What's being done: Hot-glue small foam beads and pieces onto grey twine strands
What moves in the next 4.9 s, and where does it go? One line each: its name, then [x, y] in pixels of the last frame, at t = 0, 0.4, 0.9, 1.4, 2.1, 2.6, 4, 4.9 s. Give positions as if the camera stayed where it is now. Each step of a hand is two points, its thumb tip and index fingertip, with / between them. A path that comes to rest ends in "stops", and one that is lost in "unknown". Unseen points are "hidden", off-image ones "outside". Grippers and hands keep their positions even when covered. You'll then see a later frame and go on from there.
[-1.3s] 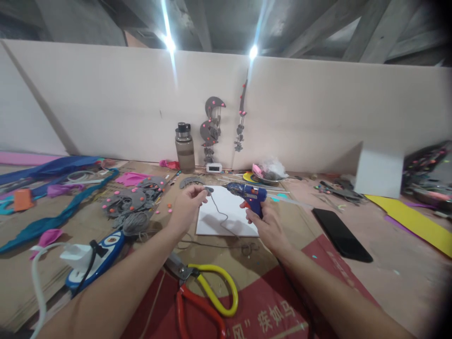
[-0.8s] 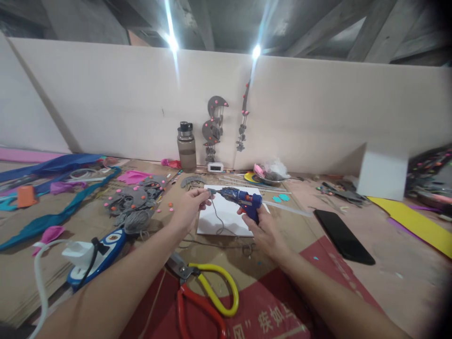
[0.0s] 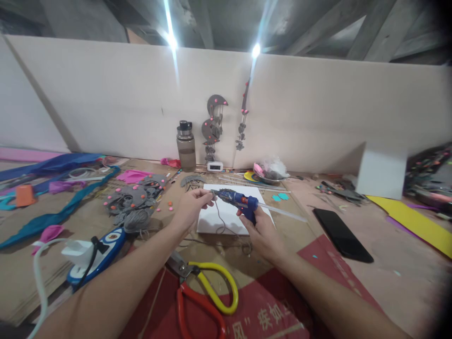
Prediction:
blue hot glue gun: [241, 201] [241, 200] [252, 193] [244, 196] [247, 200] stops
grey foam piece on twine: [213, 194] [213, 193] [208, 190] [214, 195] [220, 199] [227, 207] [235, 215] [234, 220]
left hand: [214, 195]/[213, 198] [213, 193]/[212, 196] [208, 191]/[207, 193] [215, 195]/[212, 198] [221, 201]/[219, 200] [225, 208]/[223, 208] [237, 219]/[234, 218] [235, 220]/[234, 219]
right hand: [242, 214]/[239, 211] [243, 213]/[239, 207] [251, 205]/[252, 206] [247, 204]/[248, 208] [240, 208]/[242, 202] [229, 214]/[234, 211] [239, 215]/[241, 218] [238, 219]/[240, 221]

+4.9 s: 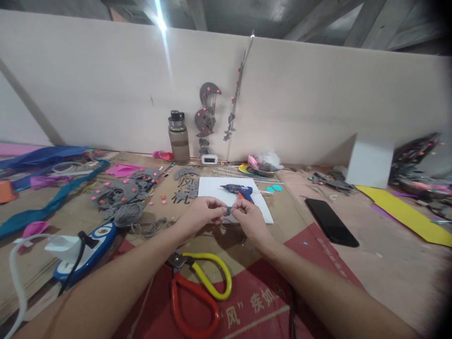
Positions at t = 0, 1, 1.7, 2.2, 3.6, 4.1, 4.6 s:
grey foam piece on twine: [228, 211] [226, 211] [225, 215] [225, 210] [226, 206] [229, 203] [218, 193]
left hand: [229, 211]/[228, 210] [226, 211]/[225, 213] [221, 217]/[224, 219] [225, 210]/[223, 206] [227, 206]/[223, 207] [230, 206]/[226, 205] [218, 194]/[216, 195]
right hand: [231, 210]/[233, 212] [230, 209]/[231, 213] [229, 214]/[227, 221] [231, 210]/[228, 211] [230, 210]/[229, 213] [233, 207]/[233, 210] [248, 193]/[242, 201]

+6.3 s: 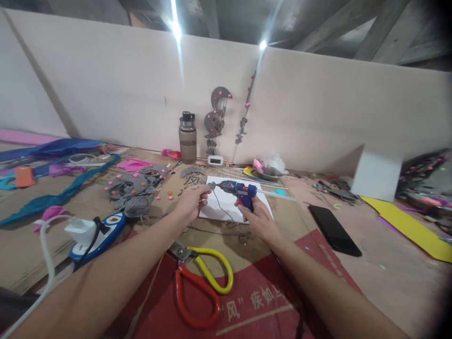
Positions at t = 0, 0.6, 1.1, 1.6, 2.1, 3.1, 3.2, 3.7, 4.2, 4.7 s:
blue hot glue gun: [241, 190] [237, 194] [237, 194] [242, 190] [245, 196] [252, 198] stops
grey foam piece on twine: [212, 186] [214, 189] [213, 188] [211, 186] [217, 189] [228, 201] stops
left hand: [212, 187]/[208, 189] [215, 189]/[212, 192] [213, 189]/[210, 192] [211, 186]/[208, 190] [217, 190]/[214, 191] [227, 198]/[224, 199] [227, 198]/[224, 199] [231, 200]/[228, 199] [233, 204]/[232, 200] [230, 204]/[228, 204]
right hand: [240, 205]/[237, 202] [237, 208]/[236, 204] [237, 208]/[235, 202] [241, 205]/[241, 199] [247, 205]/[253, 209] [233, 202]/[234, 206] [233, 202]/[234, 205] [236, 200]/[237, 206] [236, 202]/[237, 205] [235, 205]/[232, 203]

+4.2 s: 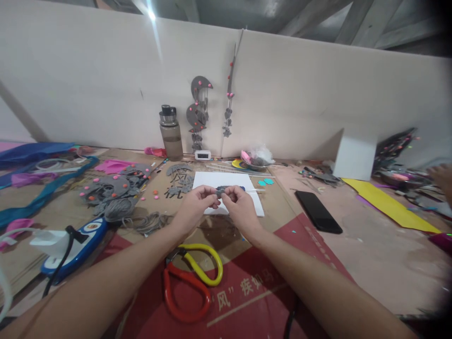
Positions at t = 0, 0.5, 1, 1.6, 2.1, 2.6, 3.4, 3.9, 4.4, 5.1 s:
grey foam piece on twine: [219, 195] [216, 196] [221, 198] [228, 196] [207, 214] [213, 209] [215, 210] [217, 207] [220, 203] [221, 203]
left hand: [219, 197]/[219, 194] [217, 197]/[215, 198] [222, 200]/[221, 199] [208, 187]/[212, 188] [205, 192]/[207, 192] unknown
right hand: [223, 195]/[224, 197] [221, 198]/[219, 196] [224, 197]/[225, 201] [230, 193]/[231, 198] [214, 216]/[213, 218] [216, 211]/[217, 215] [216, 211]/[219, 215] [218, 208]/[221, 212] [221, 204]/[223, 209] [222, 204]/[224, 209]

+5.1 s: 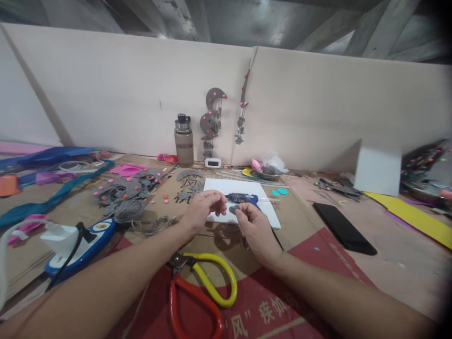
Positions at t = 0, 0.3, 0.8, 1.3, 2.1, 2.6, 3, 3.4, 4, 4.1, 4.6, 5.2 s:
grey foam piece on twine: [234, 209] [235, 208] [232, 207] [237, 208] [212, 183] [202, 175] [204, 175] [197, 173] [198, 171] [201, 171] [199, 171] [188, 165]
red and yellow handled scissors: [185, 267] [185, 267] [185, 267] [185, 267] [185, 267] [183, 267] [186, 267] [198, 260] [242, 205] [245, 198] [242, 199] [264, 187]
left hand: [223, 196]/[227, 204] [234, 206]/[235, 210] [232, 209]/[230, 209] [236, 214]/[235, 213] [215, 186]/[212, 187] [205, 178]/[203, 180] [205, 178]/[204, 180] [199, 175]/[196, 177] [201, 176]/[198, 178] [203, 176]/[201, 180] [200, 174]/[198, 175] [191, 166]/[188, 167]
right hand: [235, 209]/[237, 216] [236, 210]/[237, 216] [238, 209]/[233, 211] [238, 210]/[239, 214] [238, 234]/[222, 226] [212, 278]/[203, 273] [210, 300]/[201, 275] [227, 289]/[206, 263] [237, 222]/[232, 199] [246, 211]/[237, 191] [249, 210]/[239, 193] [255, 197]/[255, 178]

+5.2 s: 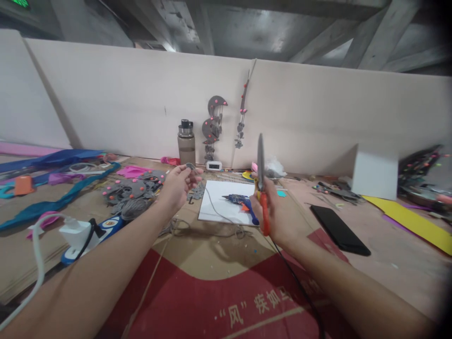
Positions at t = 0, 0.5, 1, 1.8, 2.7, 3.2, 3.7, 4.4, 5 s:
grey foam piece on twine: [191, 168] [202, 170] [207, 172] [197, 171] [208, 179] [210, 181] [210, 183] stops
red and yellow handled scissors: [262, 188] [243, 200] [244, 198] [244, 197] [249, 192] [247, 195] [246, 196] stops
left hand: [194, 168]/[191, 169] [203, 173]/[202, 175] [206, 175]/[204, 177] [199, 172]/[198, 173] [207, 180]/[202, 185] [209, 181]/[204, 187] [209, 182]/[205, 189] stops
right hand: [253, 198]/[253, 180] [239, 208]/[234, 207] [252, 204]/[243, 191] [257, 204]/[244, 190] [264, 200]/[248, 185] [264, 201]/[247, 186] [262, 202]/[245, 188] [258, 204]/[243, 191] [259, 207]/[243, 193]

